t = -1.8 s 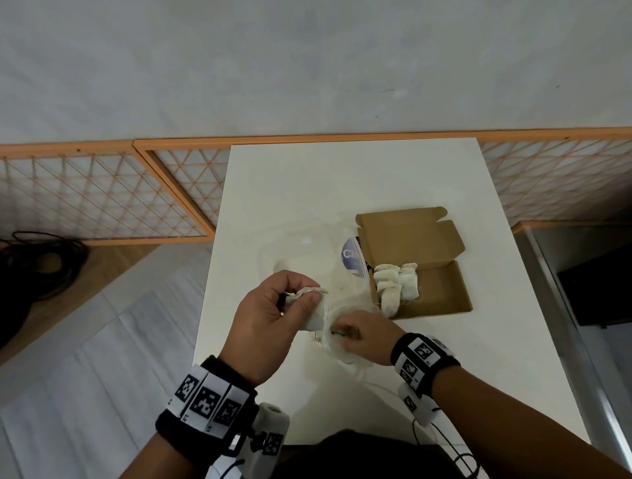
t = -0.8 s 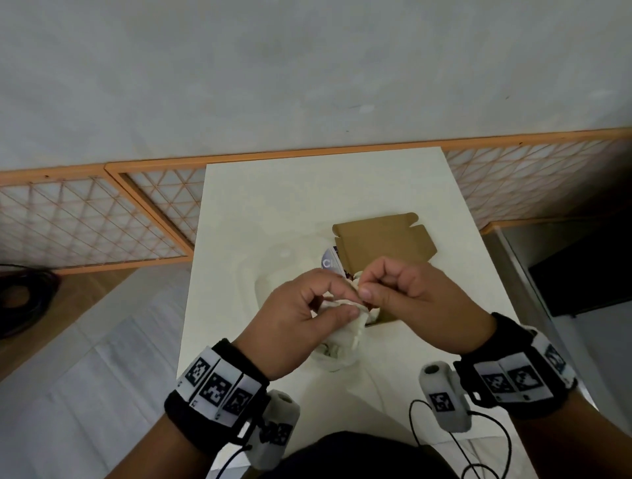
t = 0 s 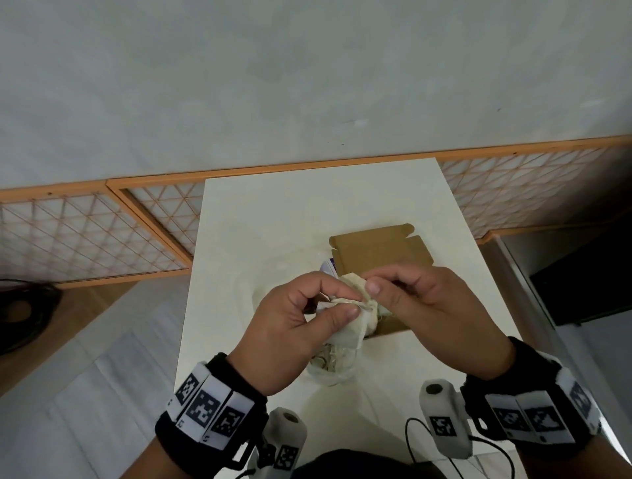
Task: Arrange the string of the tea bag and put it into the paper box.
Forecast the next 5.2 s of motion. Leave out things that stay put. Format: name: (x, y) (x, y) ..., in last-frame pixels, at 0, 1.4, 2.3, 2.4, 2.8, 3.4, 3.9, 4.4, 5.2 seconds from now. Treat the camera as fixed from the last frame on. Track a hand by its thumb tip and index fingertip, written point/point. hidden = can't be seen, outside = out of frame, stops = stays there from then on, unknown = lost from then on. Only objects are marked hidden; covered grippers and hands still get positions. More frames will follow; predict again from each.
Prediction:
white tea bag: (355, 311) (411, 284) (385, 311) (387, 313) (384, 312) (386, 318) stops
left hand: (350, 310)/(355, 304) (322, 324)/(324, 323) (316, 356)/(314, 354) (315, 357)/(313, 354) (314, 357)/(312, 356) (311, 361)/(311, 352) (312, 362)/(309, 349) (327, 358)/(314, 324) (339, 315)/(342, 321)
right hand: (375, 284)/(358, 285) (415, 287)/(418, 296) (391, 304)/(397, 292) (401, 307)/(402, 296) (396, 306)/(390, 295) (321, 360)/(313, 356) (334, 346)/(333, 346) (354, 319)/(357, 325) (383, 258)/(382, 264)

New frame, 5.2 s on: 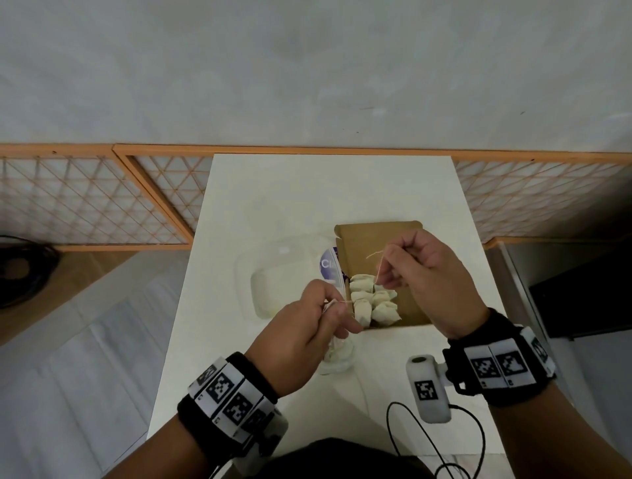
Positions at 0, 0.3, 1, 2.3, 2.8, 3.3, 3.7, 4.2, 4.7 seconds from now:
white tea bag: hidden hidden (281, 302) (354, 299) (345, 296) (335, 301) (342, 282) (337, 287) (305, 293)
left hand: (341, 303)/(342, 310) (336, 321)/(345, 315) (295, 303)/(303, 298) (332, 326)/(336, 323) (326, 300)/(330, 300) (321, 306)/(325, 304) (319, 303)/(324, 302) (331, 300)/(332, 294) (306, 285)/(303, 262)
right hand: (391, 250)/(389, 256) (371, 252)/(369, 256) (323, 339)/(324, 342) (372, 306)/(362, 314) (368, 298)/(357, 313) (342, 304)/(329, 295) (357, 283)/(357, 285) (344, 290)/(344, 286) (338, 300)/(338, 296)

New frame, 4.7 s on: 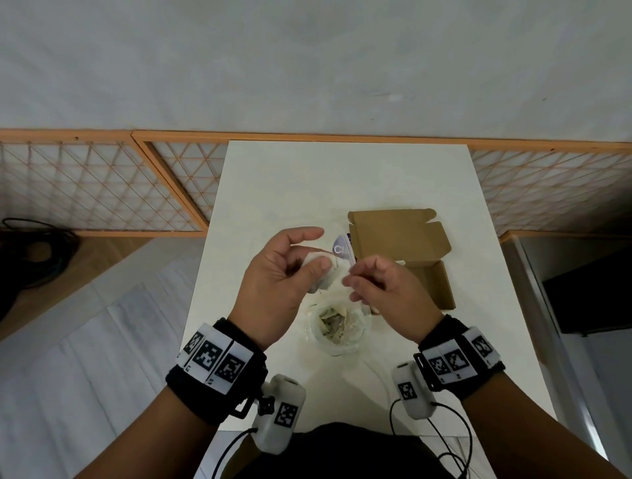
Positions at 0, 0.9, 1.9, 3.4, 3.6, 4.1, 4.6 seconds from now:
white tea bag: (322, 271) (268, 308) (357, 278) (418, 265) (407, 292) (390, 295) (391, 294)
left hand: (324, 261)/(321, 239) (276, 297)/(280, 292) (353, 272)/(357, 267) (315, 295)/(313, 289) (308, 316)/(303, 310) stops
right hand: (353, 279)/(353, 275) (325, 323)/(333, 329) (358, 280)/(362, 272) (422, 271)/(425, 279) (412, 296)/(424, 300) (391, 298)/(399, 303) (408, 289)/(420, 286)

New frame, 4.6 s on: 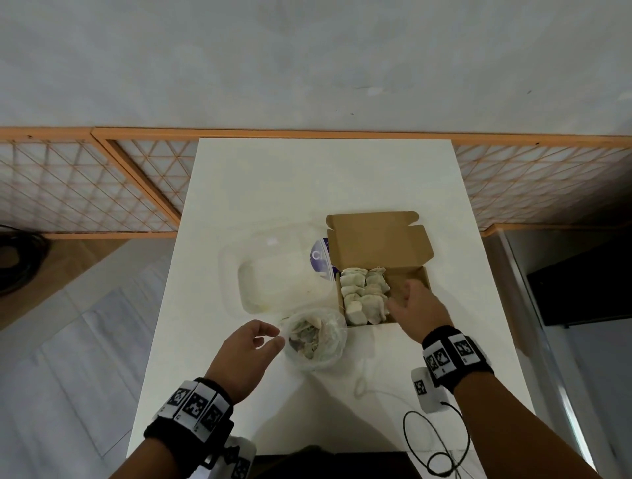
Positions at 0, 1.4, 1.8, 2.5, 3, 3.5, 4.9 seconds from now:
white tea bag: hidden hidden hidden hidden (306, 304) (305, 306) (304, 283)
greenish white tea bag: hidden hidden hidden hidden (336, 280) (348, 299) hidden
left hand: (280, 335)/(278, 332) (289, 347)/(288, 339) (288, 347)/(286, 337) (316, 355)/(313, 318) (310, 312)/(310, 314) (303, 313)/(309, 310) (295, 278)/(298, 281)
right hand: (387, 299)/(400, 294) (310, 337)/(299, 332) (308, 337)/(310, 330) (314, 324)/(316, 325) (349, 270)/(343, 262) (354, 284)/(341, 299) (310, 305)/(306, 318)

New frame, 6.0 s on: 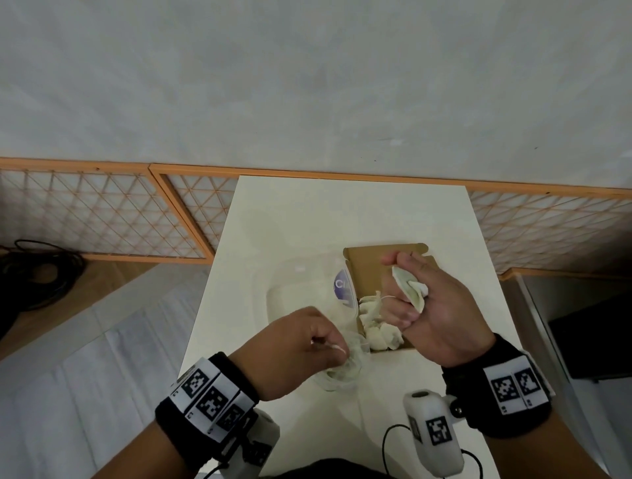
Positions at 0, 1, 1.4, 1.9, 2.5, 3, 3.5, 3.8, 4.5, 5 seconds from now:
white tea bag: hidden hidden hidden (347, 311) (345, 326) (342, 309) (336, 303) (325, 287) (343, 299) (338, 301)
greenish white tea bag: (409, 287) (476, 247) hidden hidden hidden (400, 316) (382, 303) (373, 296) (369, 283) (361, 280)
left hand: (346, 353)/(347, 354) (368, 355)/(374, 354) (363, 346)/(363, 357) (361, 351)/(360, 362) (359, 323)/(366, 321) (346, 307)/(348, 305) (337, 288)/(337, 304) (329, 273)/(319, 288) (350, 292)/(353, 296) (346, 297)/(346, 308)
right hand: (402, 256)/(384, 263) (480, 213)/(469, 222) (383, 294)/(375, 307) (355, 306)/(355, 324) (372, 297)/(370, 316) (359, 315)/(363, 304) (356, 295)/(354, 320) (381, 291)/(362, 278) (386, 263)/(379, 246) (376, 274)/(369, 280)

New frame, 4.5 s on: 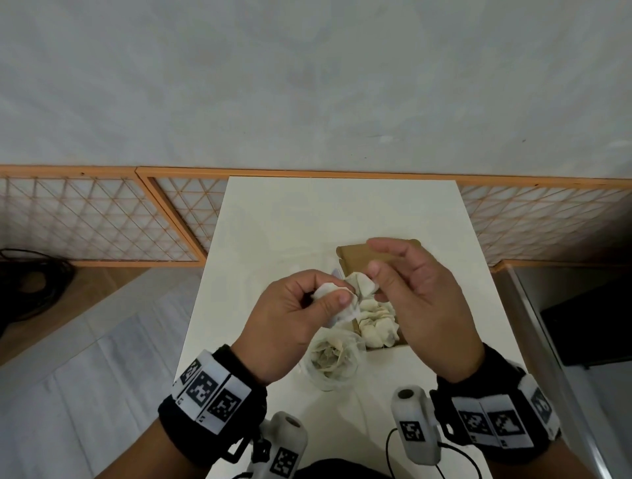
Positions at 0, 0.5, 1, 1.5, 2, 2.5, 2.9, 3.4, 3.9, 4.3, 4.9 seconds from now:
white tea bag: (336, 301) (331, 304) (323, 304) (291, 325) (332, 326) (420, 297) (403, 302) stops
left hand: (343, 293)/(346, 298) (339, 299)/(339, 310) (325, 292)/(332, 302) (303, 319)/(304, 305) (340, 325)/(337, 317) (302, 355)/(299, 348) (301, 372)/(299, 366) (305, 376)/(305, 365) (306, 376)/(308, 361) (323, 363)/(320, 352) (322, 357)/(318, 342)
right hand: (378, 264)/(371, 247) (369, 274)/(361, 280) (344, 297)/(341, 298) (328, 338)/(317, 334) (334, 340)/(327, 335) (425, 297)/(423, 298) (409, 304)/(411, 310) (407, 301)/(410, 307) (357, 328)/(351, 329) (332, 364)/(325, 346) (356, 329)/(353, 327)

